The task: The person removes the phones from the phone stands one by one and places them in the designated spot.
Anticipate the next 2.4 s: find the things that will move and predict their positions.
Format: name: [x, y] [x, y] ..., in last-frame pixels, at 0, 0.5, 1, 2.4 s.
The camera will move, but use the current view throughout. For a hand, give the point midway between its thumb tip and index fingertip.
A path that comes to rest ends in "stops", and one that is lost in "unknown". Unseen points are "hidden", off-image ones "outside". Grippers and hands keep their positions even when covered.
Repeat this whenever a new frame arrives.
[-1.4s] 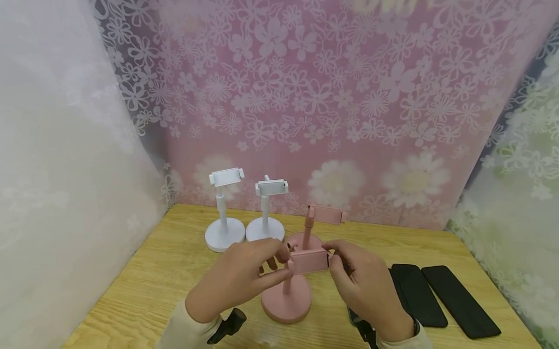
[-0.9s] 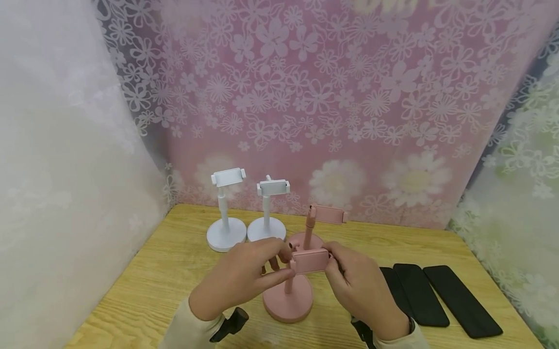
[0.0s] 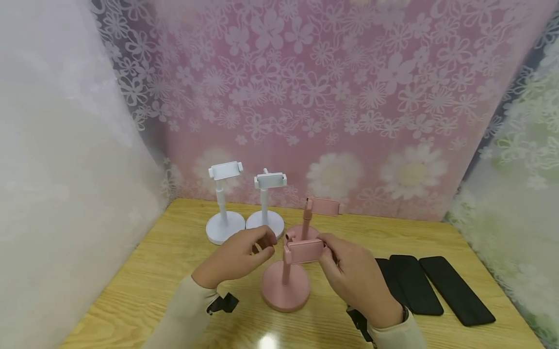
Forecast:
pink phone stand: [287, 270] [288, 272] [283, 275] [350, 218]
left hand: [282, 247] [276, 259] [265, 271] [268, 281]
right hand: [322, 241] [323, 241] [318, 246] [389, 185]

